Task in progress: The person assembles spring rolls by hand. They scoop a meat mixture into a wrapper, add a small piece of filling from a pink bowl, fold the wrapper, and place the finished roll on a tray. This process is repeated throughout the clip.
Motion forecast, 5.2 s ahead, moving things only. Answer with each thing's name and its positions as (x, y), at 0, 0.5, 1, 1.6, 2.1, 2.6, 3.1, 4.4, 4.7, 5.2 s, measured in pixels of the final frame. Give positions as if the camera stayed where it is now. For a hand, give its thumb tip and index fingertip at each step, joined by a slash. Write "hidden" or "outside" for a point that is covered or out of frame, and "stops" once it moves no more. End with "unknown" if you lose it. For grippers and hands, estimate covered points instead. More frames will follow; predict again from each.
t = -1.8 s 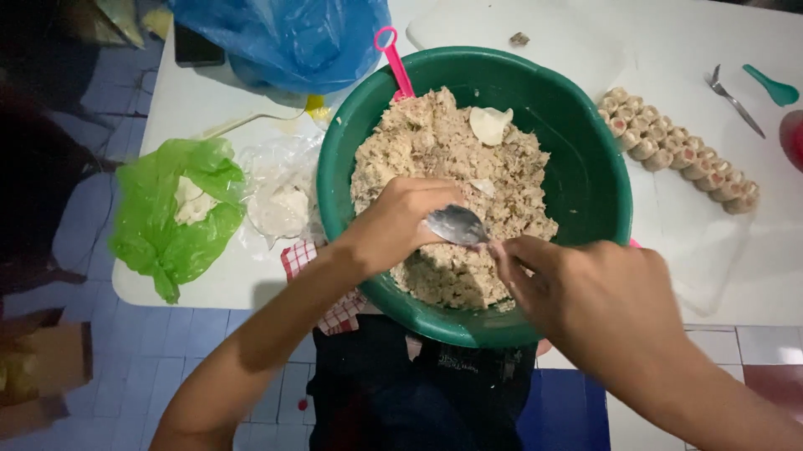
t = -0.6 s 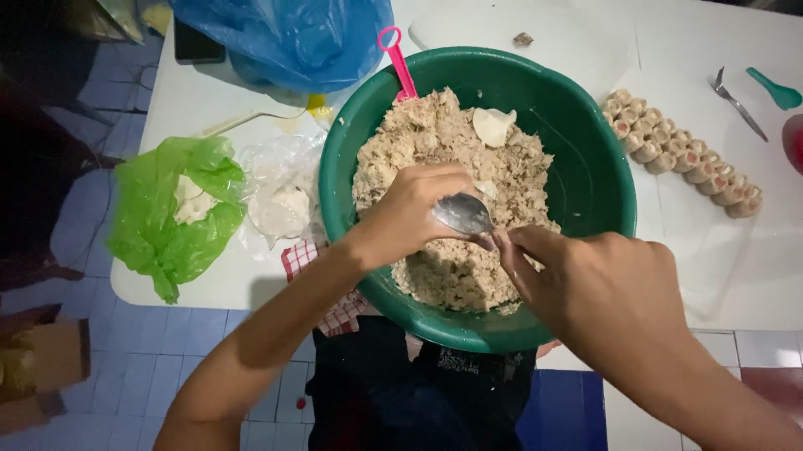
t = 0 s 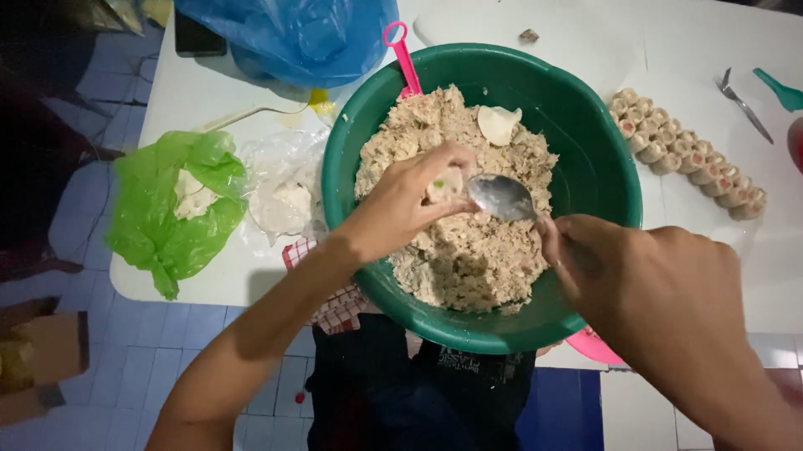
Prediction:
metal spoon: (506, 199) (483, 228) (469, 223) stops
filled dumpling roll: (444, 187) (436, 197) (470, 194) (456, 245) (453, 284) (435, 269) (424, 270) (541, 268) (541, 279) (532, 276)
small topping slice: hidden hidden hidden hidden hidden hidden hidden (607, 293) (562, 281) (535, 274)
left hand: (463, 208)/(474, 173) (468, 227)/(468, 182) (460, 222)/(505, 186) (396, 188)/(478, 127) (487, 321)/(471, 301) (481, 298)/(456, 278) (458, 303)/(444, 278) (570, 299)/(574, 268) (563, 301)/(543, 289) (543, 285)/(525, 289)
right hand: (549, 233)/(580, 271) (510, 264)/(510, 257) (482, 244)/(510, 208) (448, 272)/(447, 223) (549, 322)/(561, 266) (618, 288)/(625, 293) (621, 297)/(630, 286) (604, 318)/(620, 291) (568, 307)/(577, 287) (512, 332)/(544, 278)

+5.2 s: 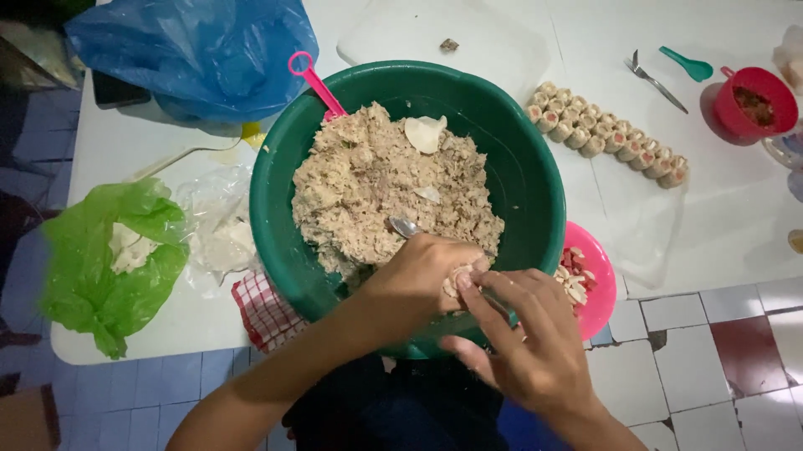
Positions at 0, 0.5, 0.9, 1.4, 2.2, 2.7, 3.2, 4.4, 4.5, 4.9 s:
filled dumpling roll: (459, 281) (442, 280) (446, 283) (452, 261) (526, 263) (625, 156) (625, 159) hidden hidden hidden
round dough wrapper: (425, 133) (425, 133) (425, 133) (425, 133) (425, 133) (425, 133) (425, 133) (401, 134) (390, 170) (385, 185)
small topping slice: (459, 279) (443, 279) (443, 284) hidden hidden hidden hidden hidden hidden hidden
left hand: (471, 288)/(454, 294) (470, 301)/(477, 290) (473, 296)/(463, 291) (453, 308)/(466, 188) (444, 243)/(448, 201) (406, 220)/(399, 215) (406, 221)/(400, 221) (375, 196)/(361, 153) (389, 195)/(385, 160) (377, 199)/(363, 196)
right hand: (444, 340)/(463, 283) (461, 348)/(473, 293) (461, 350)/(467, 292) (436, 289)/(458, 228) (516, 284)/(528, 242) (615, 161)/(637, 152) (602, 160)/(620, 146) (412, 137)/(405, 131) (399, 166)/(398, 177) (399, 192)/(395, 161)

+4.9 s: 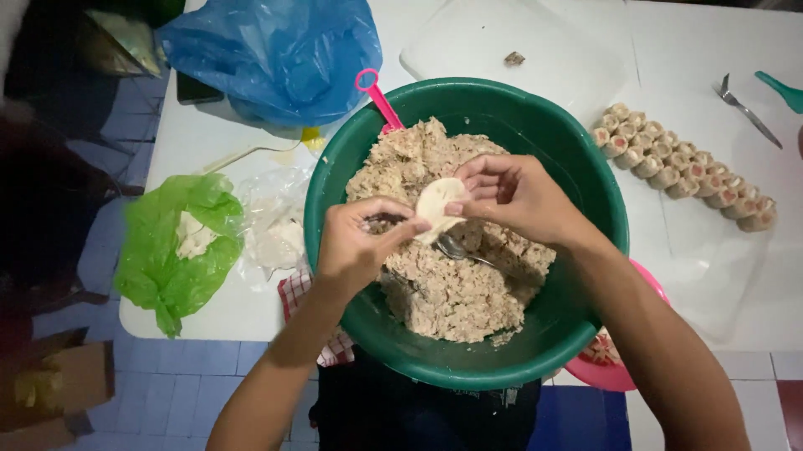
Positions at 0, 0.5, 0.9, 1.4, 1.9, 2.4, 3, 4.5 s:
round dough wrapper: (439, 207) (421, 215) (426, 206) (419, 204) (433, 207) (422, 206) (419, 215) (431, 207)
left hand: (430, 222)/(416, 217) (423, 215)/(391, 197) (420, 209)/(418, 198) (421, 214)/(417, 211) (435, 222)/(427, 199) (398, 190)/(396, 186) (415, 213)/(395, 176) (424, 209)/(429, 203)
right hand: (453, 216)/(452, 184) (418, 230)/(435, 207) (433, 206)/(421, 203) (430, 220)/(426, 213) (440, 212)/(432, 208) (438, 212)/(424, 205) (435, 216)/(424, 214) (440, 209)/(437, 199)

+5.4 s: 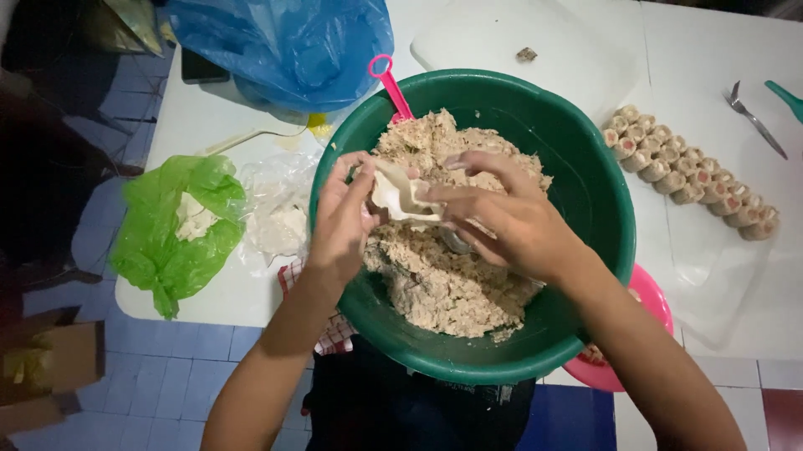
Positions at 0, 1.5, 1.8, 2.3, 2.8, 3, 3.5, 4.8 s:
metal spoon: (460, 244) (460, 244) (457, 244) (451, 244) (475, 190) (463, 198) (466, 243) (489, 257)
round dough wrapper: (401, 195) (413, 277) (428, 220) (375, 198) (391, 190) (385, 186) (388, 193) (412, 255)
left hand: (371, 165)/(378, 162) (441, 268)/(432, 256) (412, 207)/(434, 206) (334, 150)/(413, 173) (393, 191)/(401, 197) (376, 181)/(385, 164) (409, 196)/(397, 184) (393, 243)/(395, 238)
right hand: (447, 217)/(442, 214) (314, 121)/(308, 81) (504, 228)/(505, 224) (475, 262)/(479, 251) (510, 220)/(518, 223) (499, 226)/(503, 234) (478, 249)/(471, 256) (533, 309)/(541, 330)

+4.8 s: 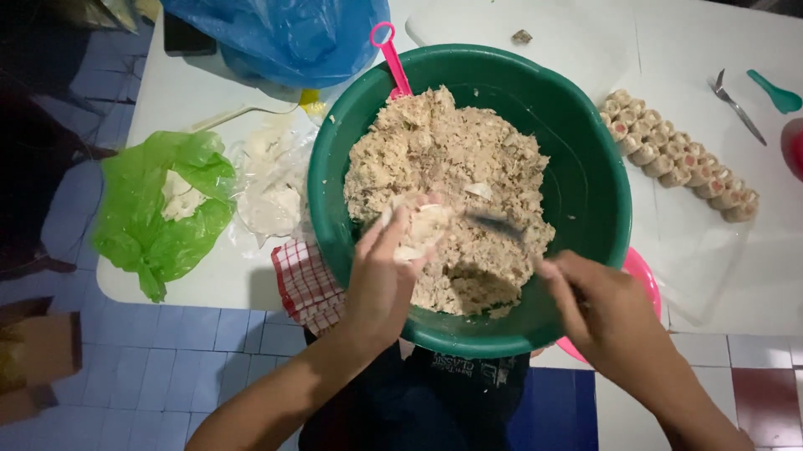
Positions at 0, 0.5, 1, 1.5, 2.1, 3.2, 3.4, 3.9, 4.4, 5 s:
metal spoon: (499, 228) (473, 235) (431, 162) (483, 177) (503, 231) (560, 189) (569, 183) (478, 244) stops
round dough wrapper: (419, 228) (432, 214) (372, 151) (380, 156) (431, 232) (501, 286) (477, 257) (424, 235) (452, 221) (447, 231)
left hand: (402, 214)/(399, 213) (434, 214)/(444, 225) (345, 140)/(356, 130) (344, 154)/(363, 146) (426, 217)/(449, 225) (555, 326)/(538, 252) (522, 261)/(506, 236) (435, 207)/(444, 224) (467, 251)/(466, 223) (470, 253)/(467, 245)
right hand: (543, 278)/(551, 299) (518, 273)/(514, 289) (463, 191)/(463, 195) (528, 237)/(515, 214) (560, 258)/(569, 278) (521, 290)/(509, 247) (516, 265)/(526, 271) (527, 283)/(534, 290) (520, 274)/(551, 300) (518, 274)/(549, 296)

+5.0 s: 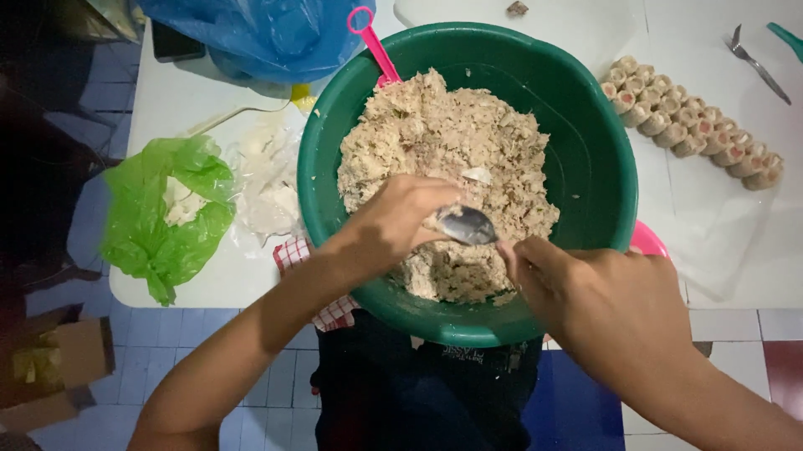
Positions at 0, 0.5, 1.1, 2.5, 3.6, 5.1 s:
metal spoon: (472, 227) (486, 162) (540, 132) (469, 226) (458, 222) (490, 195)
round dough wrapper: (438, 219) (408, 188) (424, 201) (435, 227) hidden (442, 191)
left hand: (463, 240)/(459, 232) (439, 216)/(422, 182) (442, 219)/(446, 189) (480, 259)/(477, 210) (469, 233)/(475, 213) (475, 220)/(476, 165)
right hand: (511, 259)/(546, 280) (519, 185)/(516, 210) (574, 191)/(582, 184) (519, 265)/(537, 275) (512, 258)/(546, 283) (544, 235)/(590, 275)

